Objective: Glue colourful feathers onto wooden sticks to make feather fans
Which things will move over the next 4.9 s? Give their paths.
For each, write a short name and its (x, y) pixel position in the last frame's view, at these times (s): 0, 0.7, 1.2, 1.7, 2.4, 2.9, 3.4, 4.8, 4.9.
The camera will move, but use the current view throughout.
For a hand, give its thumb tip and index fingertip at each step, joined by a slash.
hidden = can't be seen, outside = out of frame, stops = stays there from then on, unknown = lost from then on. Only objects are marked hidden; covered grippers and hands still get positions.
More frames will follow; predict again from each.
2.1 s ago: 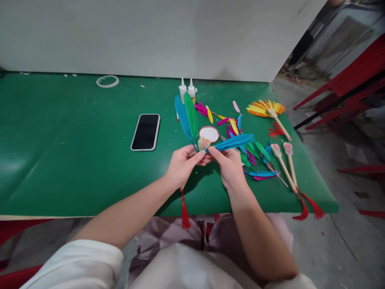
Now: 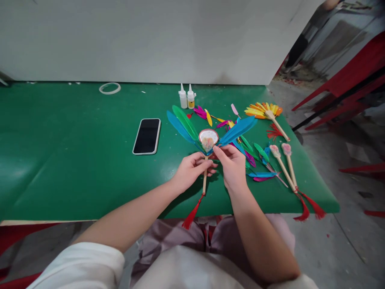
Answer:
left hand: (213, 160)/(209, 163) (208, 156)/(204, 161) (208, 156)/(205, 161) (206, 154)/(202, 164) (204, 152)/(200, 163) (202, 151)/(198, 162) (209, 156)/(206, 162) (206, 154)/(207, 156) (207, 154)/(207, 157)
right hand: (214, 147)/(215, 152) (214, 147)/(215, 149) (214, 148)/(215, 149) (211, 149)/(212, 151) (213, 148)/(213, 151) (205, 153)/(205, 153) (208, 152)/(208, 152) (209, 152)/(207, 156) (214, 147)/(214, 151)

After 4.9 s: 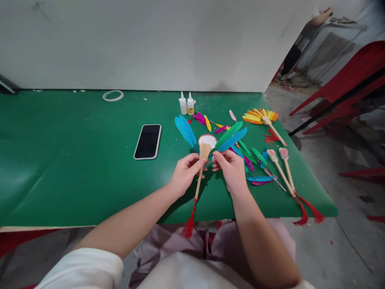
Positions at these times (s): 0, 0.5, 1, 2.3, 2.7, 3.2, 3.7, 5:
right hand: (213, 152)/(213, 156) (214, 152)/(213, 152) (213, 152)/(214, 153) (211, 153)/(210, 155) (207, 156)/(207, 158) (209, 155)/(208, 159) (206, 156)/(206, 161) (212, 158)/(209, 158)

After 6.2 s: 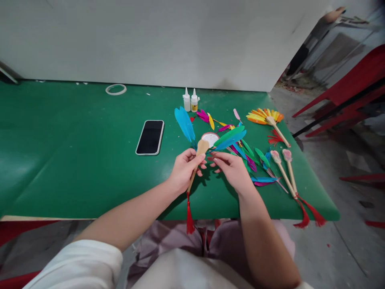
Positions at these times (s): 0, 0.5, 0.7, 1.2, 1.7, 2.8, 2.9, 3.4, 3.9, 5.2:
wooden fan stick with blue and green feathers and red tassel: (202, 149) (205, 151) (205, 151) (209, 152) (209, 153) (214, 150) (216, 150) (215, 154) (208, 150) (212, 152)
left hand: (207, 155)/(199, 158) (210, 157)/(201, 161) (210, 158)/(201, 161) (211, 159)/(209, 159) (210, 159)/(208, 161) (206, 155)/(209, 159) (202, 151)/(204, 154) (210, 160)/(214, 155) (209, 158)/(210, 167) (212, 161)/(207, 171)
right hand: (213, 159)/(208, 155) (215, 151)/(214, 157) (215, 151)/(214, 157) (217, 151)/(217, 157) (217, 151)/(216, 156) (214, 153)/(214, 156) (215, 153)/(214, 153) (212, 158)/(212, 148) (225, 148)/(223, 149) (221, 150)/(221, 152)

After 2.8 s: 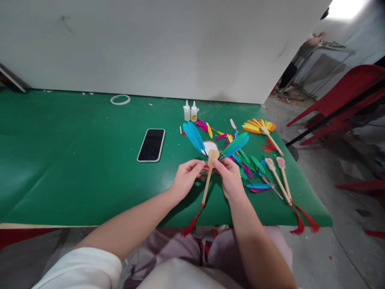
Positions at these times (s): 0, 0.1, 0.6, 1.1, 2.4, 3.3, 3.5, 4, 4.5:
left hand: (205, 162)/(208, 165) (202, 159)/(203, 161) (209, 167)/(212, 162) (208, 165)/(209, 173) (211, 168)/(206, 177) (210, 167)/(208, 174) (210, 166)/(207, 172) (208, 164)/(206, 177) (204, 161)/(201, 161)
right hand: (213, 160)/(213, 163) (214, 160)/(213, 160) (211, 165)/(211, 155) (223, 156)/(221, 156) (219, 158)/(220, 160) (215, 160)/(216, 162) (216, 160)/(216, 161) (218, 158)/(219, 160) (220, 157)/(221, 159)

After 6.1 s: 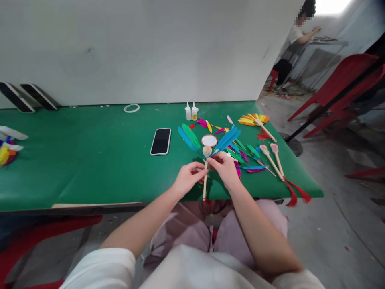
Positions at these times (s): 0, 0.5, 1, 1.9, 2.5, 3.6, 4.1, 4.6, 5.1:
wooden fan stick with blue and green feathers and red tassel: (207, 153) (202, 174) (195, 174) (205, 167) stops
white glue bottle with yellow label: (230, 157) (230, 157) (219, 153) (258, 135) (257, 134) (246, 145) (262, 143) (271, 137) (272, 135)
magenta feather: hidden hidden hidden (247, 150) (246, 146) (240, 137) (238, 136) (237, 143) (235, 146)
blue feather: (254, 168) (254, 168) (254, 168) (254, 168) (254, 168) (245, 155) (245, 163) stops
left hand: (210, 171)/(207, 170) (207, 192)/(204, 190) (196, 186)/(197, 182) (244, 155)/(242, 145) (247, 151)/(248, 137) (240, 136)/(240, 125) (239, 135)/(236, 129) (242, 145)/(243, 142) (240, 148)/(241, 143)
right hand: (207, 158)/(209, 159) (219, 174)/(214, 173) (220, 159)/(222, 154) (256, 135)/(254, 136) (258, 134)/(253, 135) (248, 149)/(244, 147) (265, 142)/(257, 143) (278, 131)/(269, 134) (283, 131)/(273, 133)

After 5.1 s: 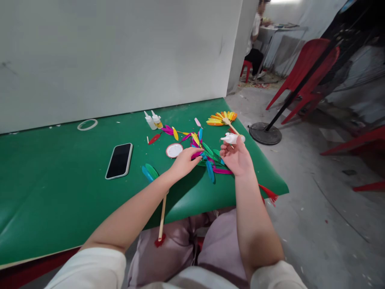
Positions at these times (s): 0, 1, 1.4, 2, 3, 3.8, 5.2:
white glue bottle with yellow label: (232, 139) (226, 139) (226, 140) (221, 142) (222, 144) (219, 147) (229, 153)
left hand: (202, 157)/(205, 151) (207, 161)/(210, 154) (206, 162)/(209, 156) (206, 157)/(208, 147) (196, 143)/(194, 141) (217, 117)/(219, 122) (201, 158)/(197, 156)
right hand: (239, 134)/(231, 137) (234, 135)/(225, 140) (235, 134)/(225, 142) (228, 136)/(225, 143) (224, 141)/(228, 143) (222, 144)/(225, 144) (236, 136)/(236, 149)

